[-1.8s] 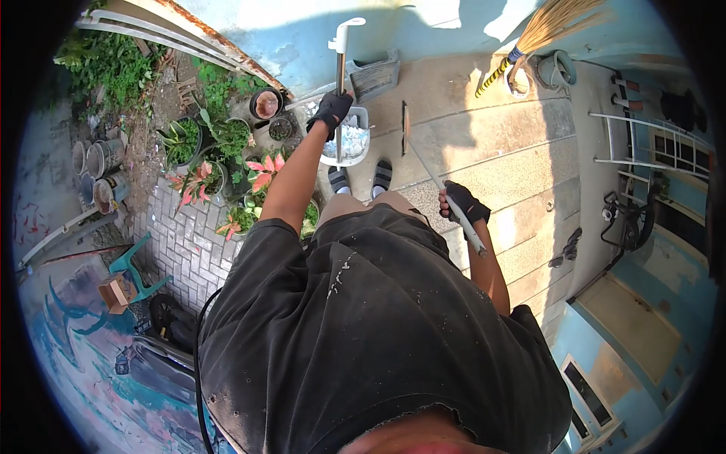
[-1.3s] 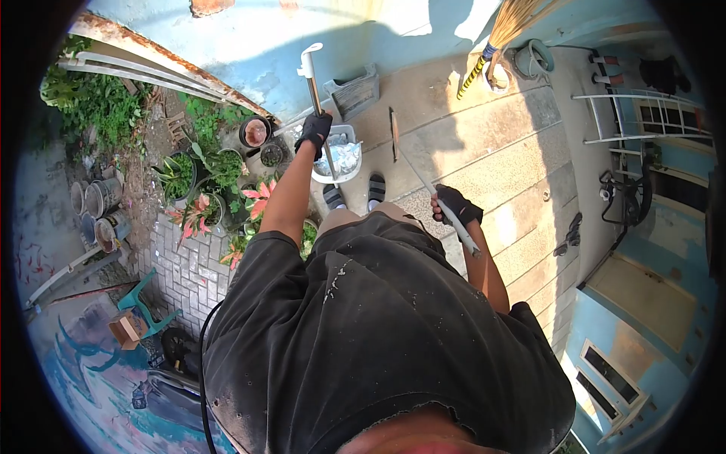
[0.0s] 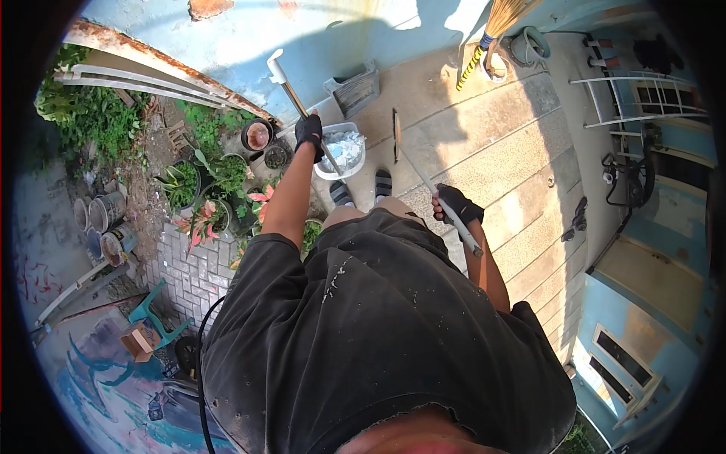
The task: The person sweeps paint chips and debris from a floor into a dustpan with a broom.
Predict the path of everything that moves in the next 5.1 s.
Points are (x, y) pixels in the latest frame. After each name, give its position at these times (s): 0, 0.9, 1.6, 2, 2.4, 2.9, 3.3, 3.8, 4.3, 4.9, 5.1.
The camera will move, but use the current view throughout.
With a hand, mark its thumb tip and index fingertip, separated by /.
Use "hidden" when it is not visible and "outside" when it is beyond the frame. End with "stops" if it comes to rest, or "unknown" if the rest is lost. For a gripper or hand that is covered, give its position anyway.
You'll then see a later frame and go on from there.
white long-handled dustpan: (339, 160) (337, 161) (337, 167) (335, 164) (336, 163) (337, 167) (338, 166) (337, 161) (344, 158) (349, 156) (357, 157)
black-bristled broom with grey handle: (428, 184) (419, 188) (422, 195) (423, 195) (421, 196) (417, 193) (419, 196) (417, 193) stops
left hand: (317, 111)/(311, 121) (322, 125)/(318, 133) (313, 117)/(313, 126) (317, 123)/(315, 131) (320, 132)/(315, 136) (314, 123)/(311, 123) (306, 118)/(304, 119) (298, 114)/(296, 117) (294, 108)/(293, 113) (289, 109)/(293, 115) (287, 109)/(293, 117)
right hand: (435, 193)/(438, 194) (426, 198)/(426, 195) (428, 205)/(431, 204) (429, 206)/(433, 205) (426, 205)/(430, 204) (424, 204)/(427, 202) (425, 205)/(428, 204) (424, 202)/(426, 204) stops

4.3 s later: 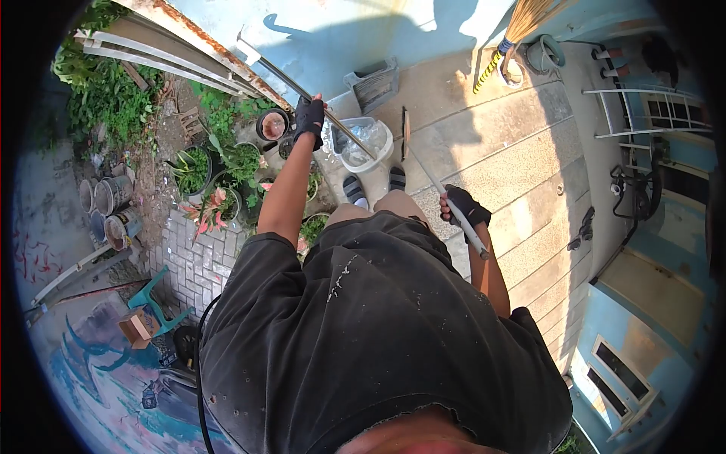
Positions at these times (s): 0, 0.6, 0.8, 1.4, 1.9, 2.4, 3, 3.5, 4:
white long-handled dustpan: (366, 149) (371, 147) (380, 148) (379, 146) (396, 148) (407, 164) (387, 192) (384, 125) (364, 121)
black-bristled broom with grey handle: (438, 184) (437, 184) (438, 183) (451, 179) (478, 167) (477, 174) (463, 200) (465, 215) (468, 218)
left hand: (319, 95)/(317, 100) (314, 95)/(317, 102) (312, 95)/(317, 103) (323, 114)/(329, 123) (361, 145)/(359, 145) (374, 186)/(379, 182) (355, 202)/(359, 199) (303, 168)/(304, 167) (300, 183)/(299, 181)
right hand: (443, 193)/(446, 194) (443, 194)/(446, 194) (445, 192)/(447, 194) (455, 181)/(458, 185) (485, 173)/(487, 177) (477, 170)/(478, 174) (464, 197)/(466, 202) (472, 220)/(474, 222) (473, 223)/(476, 225)

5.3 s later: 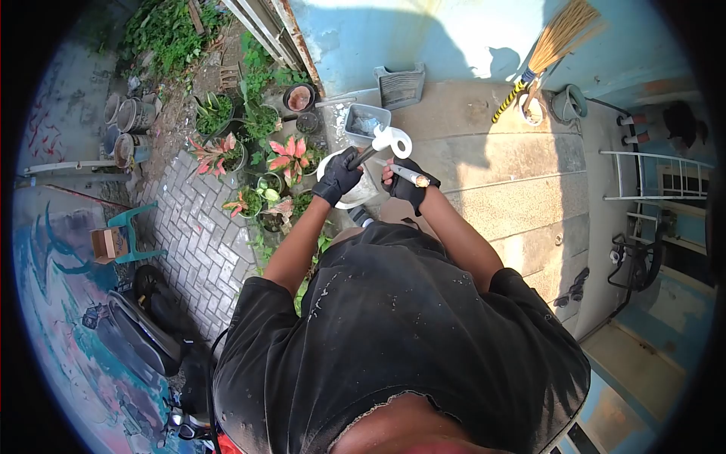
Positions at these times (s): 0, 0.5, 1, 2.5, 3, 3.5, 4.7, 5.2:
white long-handled dustpan: (344, 187) (363, 175) (422, 158) (361, 171) (360, 167) (374, 184) (371, 146) (381, 145)
black-bristled broom with grey handle: (396, 169) (427, 187) (480, 182) (389, 194) (381, 188) (362, 186) (349, 158) (357, 155)
grey rectangular plastic bin: (366, 123) (366, 123) (366, 123) (366, 123) (366, 123) (366, 123) (384, 117) (425, 113)
left hand: (358, 166)/(359, 157) (391, 173)/(394, 164) (453, 176)/(459, 160) (389, 177)/(389, 174) (381, 175)/(384, 169) (374, 173)/(369, 173) (347, 165)/(348, 172) (355, 161)/(356, 167)
right hand: (391, 159)/(392, 165) (422, 175)/(422, 179) (480, 162)/(471, 164) (410, 162)/(406, 170) (414, 160)/(411, 165) (416, 160)/(409, 162) (401, 127)/(399, 130) (441, 121)/(441, 124)

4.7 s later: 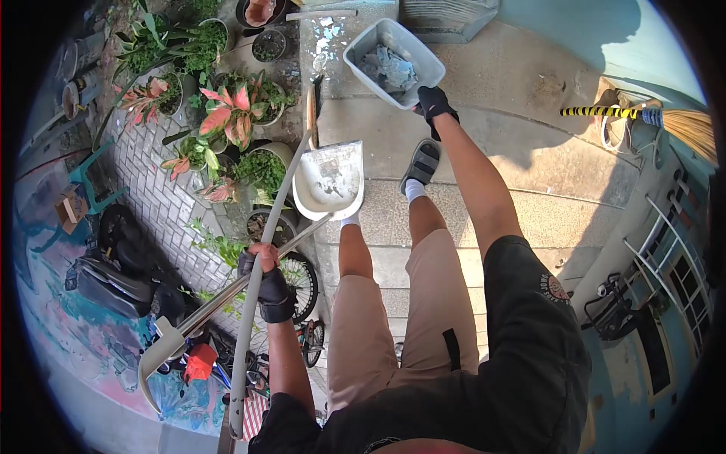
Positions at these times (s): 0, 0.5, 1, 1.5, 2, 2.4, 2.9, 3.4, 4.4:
white long-handled dustpan: (329, 182) (352, 175) (351, 173) (345, 180) (314, 164) (292, 159) (294, 177) (299, 177) (302, 173)
black-bristled broom with grey handle: (273, 218) (293, 208) (301, 201) (350, 206) (388, 172) (369, 110) (403, 140) (343, 160) (377, 167)
grey rectangular plastic bin: (394, 65) (472, 75) (476, 84) stops
left hand: (264, 247)/(270, 252) (281, 238)/(285, 240) (299, 226)/(298, 227) (356, 248)/(353, 241) (300, 242)/(301, 235) (289, 215)/(289, 212) (291, 219)/(291, 216) (300, 221)/(300, 219) (303, 218)/(303, 216)
right hand: (420, 91)/(415, 94) (493, 99)/(491, 102) (482, 126)/(486, 124) (346, 184)/(343, 190) (396, 202)/(398, 206) (377, 130)/(377, 129) (420, 173)/(419, 154) (360, 168)/(362, 171) (398, 176)/(386, 174)

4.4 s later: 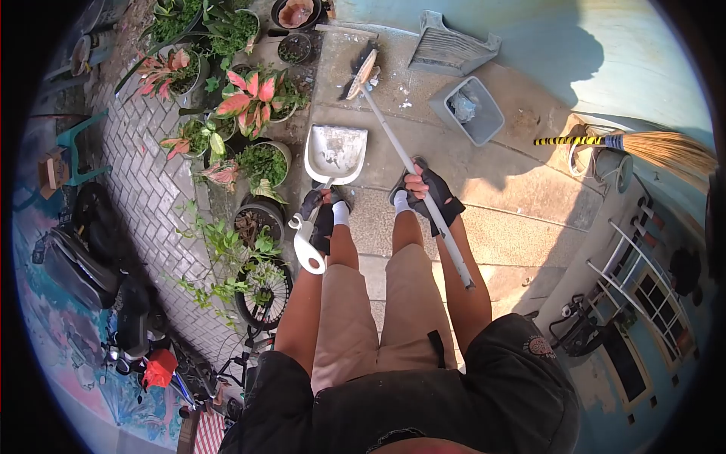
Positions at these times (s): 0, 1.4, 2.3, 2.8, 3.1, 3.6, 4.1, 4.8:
white long-handled dustpan: (336, 154) (343, 114) (339, 112) (341, 112) (341, 112) (335, 116) (329, 116) (327, 115)
black-bristled broom with grey handle: (403, 157) (412, 175) (431, 168) (408, 178) (415, 137) (408, 182) (400, 177) (396, 181)
left hand: (330, 194)/(329, 193) (330, 132)/(331, 130) (324, 135)/(326, 135) unknown
right hand: (419, 165)/(410, 162) (422, 195)/(420, 183) (431, 195)/(431, 183) (422, 207)/(418, 193) (414, 160)/(416, 149) (425, 212)/(421, 201) (415, 193)/(417, 189) (416, 211)/(412, 191)

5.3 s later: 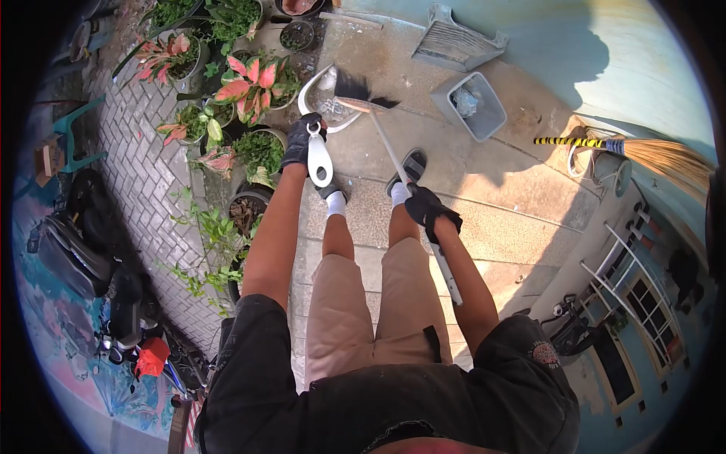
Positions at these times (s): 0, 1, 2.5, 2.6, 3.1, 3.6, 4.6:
white long-handled dustpan: (329, 102) (335, 126) (337, 148) (337, 146) (338, 148) (340, 151) (336, 161)
black-bristled broom with grey handle: (398, 167) (438, 154) (384, 161) (378, 168) (432, 153) (395, 199) (383, 198)
left hand: (323, 127)/(323, 127) (314, 173)/(315, 176) (323, 189)/(327, 191) (325, 188)/(328, 190) (327, 191)/(329, 191) (332, 190)/(332, 189) (335, 190)/(335, 189)
right hand: (419, 196)/(418, 181) (438, 188)/(441, 168) (392, 188)/(390, 177) (383, 192)/(386, 188) (437, 190)/(437, 179) (413, 228)/(408, 210) (403, 234)/(398, 231)

